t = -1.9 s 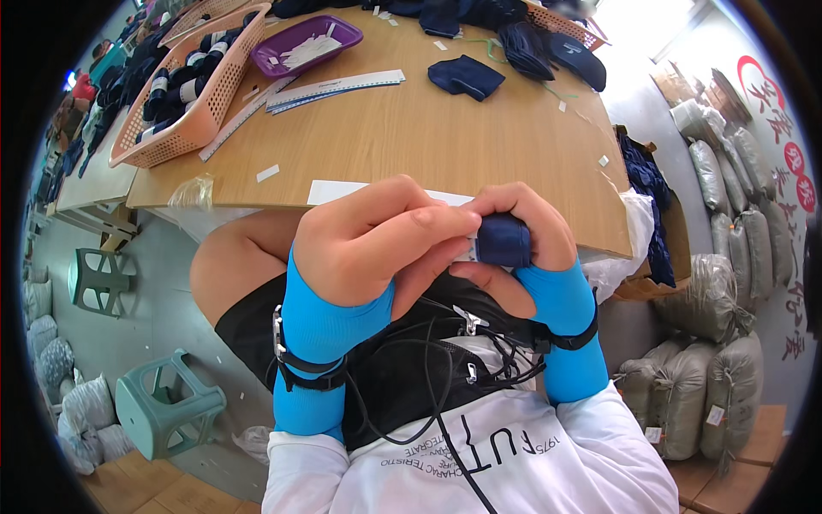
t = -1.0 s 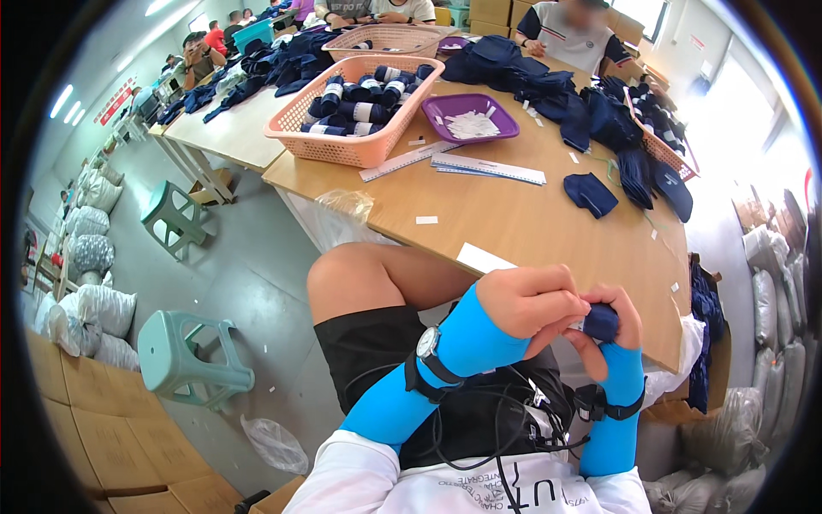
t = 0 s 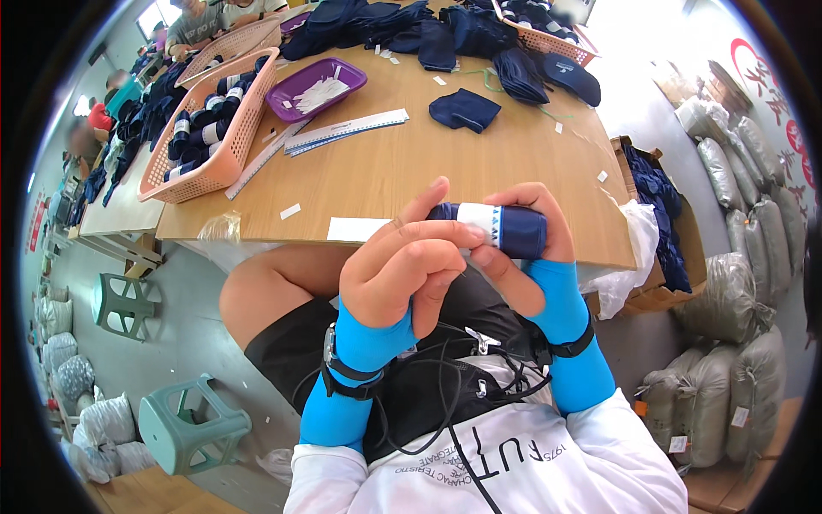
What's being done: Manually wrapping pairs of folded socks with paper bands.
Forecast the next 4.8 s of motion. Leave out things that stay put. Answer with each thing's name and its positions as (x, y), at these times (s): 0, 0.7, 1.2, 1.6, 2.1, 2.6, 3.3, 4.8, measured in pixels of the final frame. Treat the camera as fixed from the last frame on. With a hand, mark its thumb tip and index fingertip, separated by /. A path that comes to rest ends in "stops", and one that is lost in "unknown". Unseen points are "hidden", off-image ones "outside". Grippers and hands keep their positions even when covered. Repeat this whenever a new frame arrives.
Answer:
rolled navy bundle with white paper band: (487, 227) (521, 210) (528, 187) (538, 202) (458, 222) (366, 235) (416, 218) (416, 226)
left hand: (451, 256)/(452, 261) (499, 248)/(495, 254) (291, 40)/(291, 28) (531, 218)/(502, 156) (395, 202)/(431, 195) (312, 232)/(350, 220) (220, 190)/(205, 154) (199, 129)/(210, 118)
right hand: (468, 255)/(493, 208) (532, 207)/(522, 193) (553, 177)/(524, 182) (540, 223)/(569, 191) (456, 269)/(478, 184) (379, 264)/(381, 208) (435, 208)/(448, 200) (441, 210)/(443, 215)

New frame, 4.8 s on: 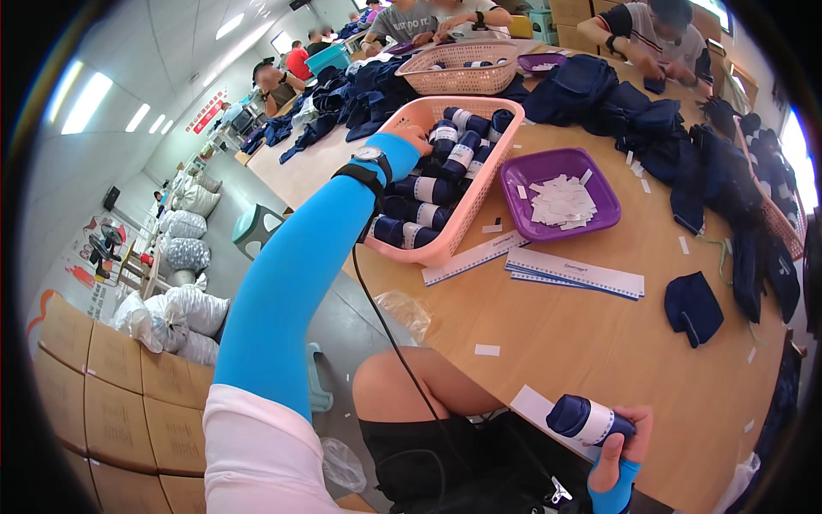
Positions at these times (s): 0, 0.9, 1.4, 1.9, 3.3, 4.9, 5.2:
rolled navy bundle with white paper band: (590, 423) (586, 431) (585, 428) (583, 427) (590, 418) (615, 408) (684, 392)
navy fabric bundle with white logo: hidden hidden hidden (415, 119) (409, 187) (514, 449) (593, 432)
white paper band with blue trim: hidden hidden hidden (415, 119) (426, 188) (514, 449) (594, 435)
left hand: (415, 156)/(429, 148) (436, 141)/(414, 139) (465, 170)/(439, 161) (423, 134)/(406, 126) (408, 205)/(409, 171) (486, 452)/(495, 421) (579, 423)/(595, 406)
right hand: (617, 437)/(616, 414) (611, 447)/(615, 421) (611, 444)/(616, 416) (610, 443)/(615, 415) (616, 437)/(620, 408) (628, 444)/(635, 411) (710, 431)/(710, 391)

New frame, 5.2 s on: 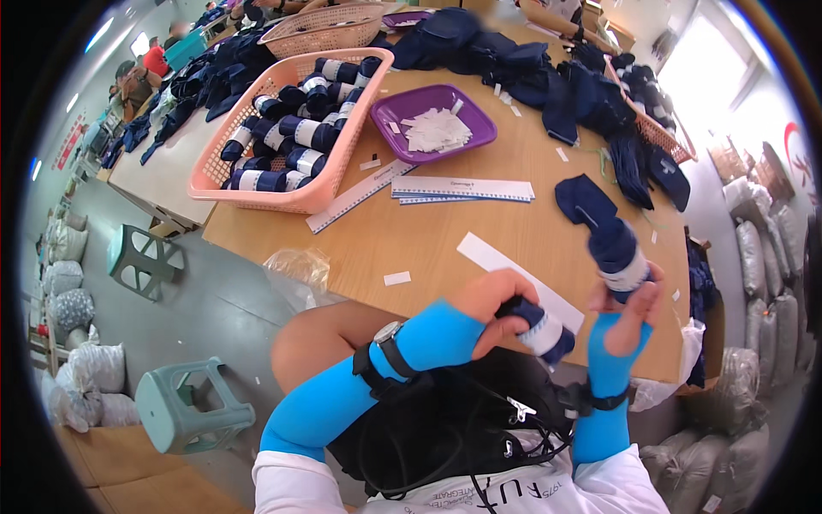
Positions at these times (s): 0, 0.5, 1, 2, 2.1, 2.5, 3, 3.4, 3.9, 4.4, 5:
rolled navy bundle with white paper band: (619, 260) (313, 87) (245, 162) hidden hidden hidden hidden hidden hidden hidden hidden
navy fabric bundle with white logo: (538, 330) (521, 278) (506, 273) (572, 293) (570, 309) (561, 325) (558, 324) (554, 328) (541, 338) (535, 336) (537, 332)
white paper band with blue trim: (541, 333) (524, 277) (513, 272) (573, 288) (573, 302) (564, 327) (559, 325) (549, 321) (529, 328) stops
left hand: (520, 328)/(530, 304) (495, 280)/(497, 255) (487, 285)/(487, 253) (562, 368)/(567, 280) (554, 355)/(568, 292) (548, 347)/(543, 311) (544, 342)/(554, 313) (530, 339)/(549, 322) (512, 350)/(528, 330) (516, 351)/(520, 341) (519, 342)/(519, 329)
right hand: (657, 290)/(636, 264) (351, 93)/(358, 62) (481, 250)/(439, 139) (592, 283)/(547, 282) (592, 299)/(551, 295) (571, 352)/(585, 291) (547, 352)/(576, 307) (531, 344)/(561, 308) (519, 354)/(541, 316) stops

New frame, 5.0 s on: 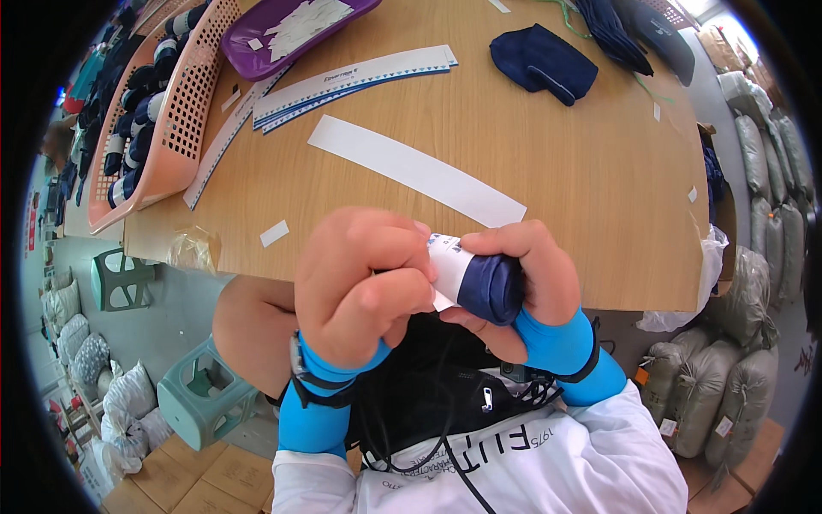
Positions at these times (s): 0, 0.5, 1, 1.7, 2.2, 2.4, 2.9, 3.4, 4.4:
navy fabric bundle with white logo: (467, 278) (452, 268) (468, 259) (466, 206) (442, 190) (441, 202) (458, 208) (526, 192) (574, 252)
white paper band with blue trim: (447, 270) (444, 265) (448, 260) (470, 209) (462, 279) (450, 296) (478, 313) (579, 122) (382, 98)
left hand: (441, 297)/(427, 284) (448, 290)/(422, 261) (439, 267)/(421, 278) (438, 255)/(438, 229) (425, 264)/(433, 265) (423, 291)/(426, 289) (452, 319)/(441, 257) (452, 269)/(455, 224) (523, 272)/(567, 243)
right hand: (442, 310)/(474, 245) (441, 312)/(472, 242) (444, 288)/(474, 237) (515, 174)/(473, 182) (492, 195)/(504, 185) (523, 201)/(542, 159) (468, 168)/(457, 135) (567, 166)/(582, 141) (588, 345)/(610, 294)

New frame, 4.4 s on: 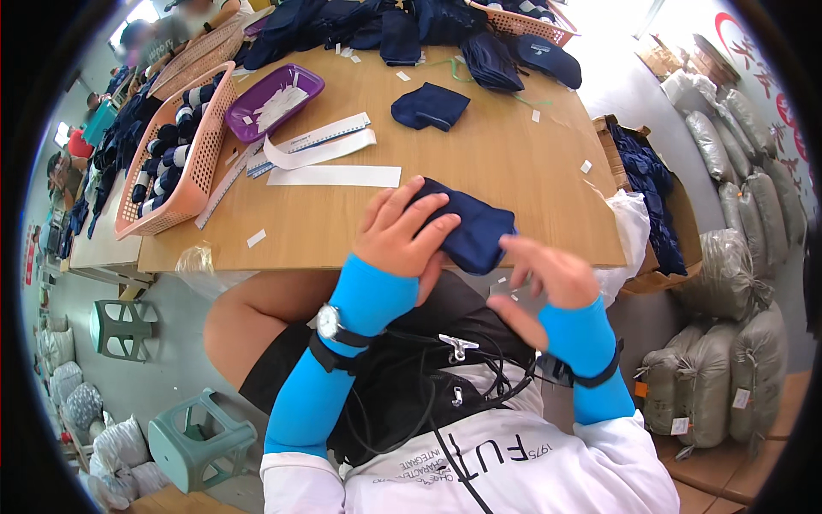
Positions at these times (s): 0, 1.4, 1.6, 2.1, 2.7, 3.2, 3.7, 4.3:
navy fabric bundle with white logo: (465, 226) (458, 207) (456, 204) (462, 214) (450, 198) (457, 196) hidden hidden
left hand: (431, 252)/(454, 217) (464, 231)/(468, 226) (457, 251)/(468, 233) (465, 243)/(460, 237) (465, 235)/(465, 213) (455, 183)/(441, 192) (447, 160)/(430, 175) (452, 207)/(450, 190)
right hand: (502, 300)/(504, 251) (481, 232)/(490, 234) (476, 213)/(484, 227) (485, 244)/(489, 233) (466, 185)/(479, 197) (463, 181)/(468, 182) (454, 161)/(460, 169) (454, 158)/(460, 172)

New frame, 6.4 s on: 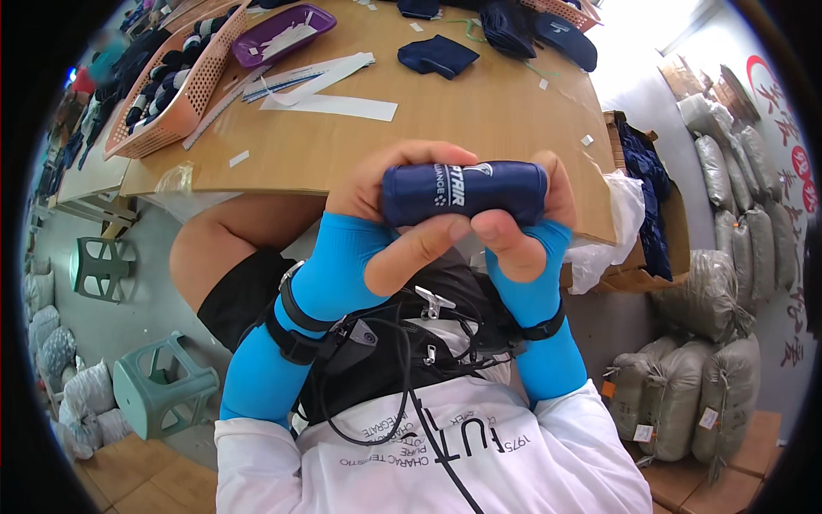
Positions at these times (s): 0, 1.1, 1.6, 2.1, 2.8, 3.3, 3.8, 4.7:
navy fabric bundle with white logo: (464, 191) (504, 162) (502, 160) (502, 161) (430, 199) (392, 183) (396, 175) (414, 185)
white paper band with blue trim: (321, 80) (321, 80) (321, 80) (342, 212) (365, 239) (380, 225) (388, 199) (398, 235)
left hand: (459, 224)/(461, 161) (309, 62)/(309, 33) (275, 100)/(273, 76) (354, 251)/(366, 245) (368, 289)/(359, 285) (395, 226)/(349, 219) (396, 200)/(336, 148) (342, 192)/(424, 280)
right hand: (481, 214)/(513, 194) (504, 168)/(492, 153) (504, 167)/(491, 152) (499, 169)/(493, 148) (422, 240)/(421, 168) (391, 220)/(389, 145) (407, 220)/(389, 152) (432, 188)/(427, 141)

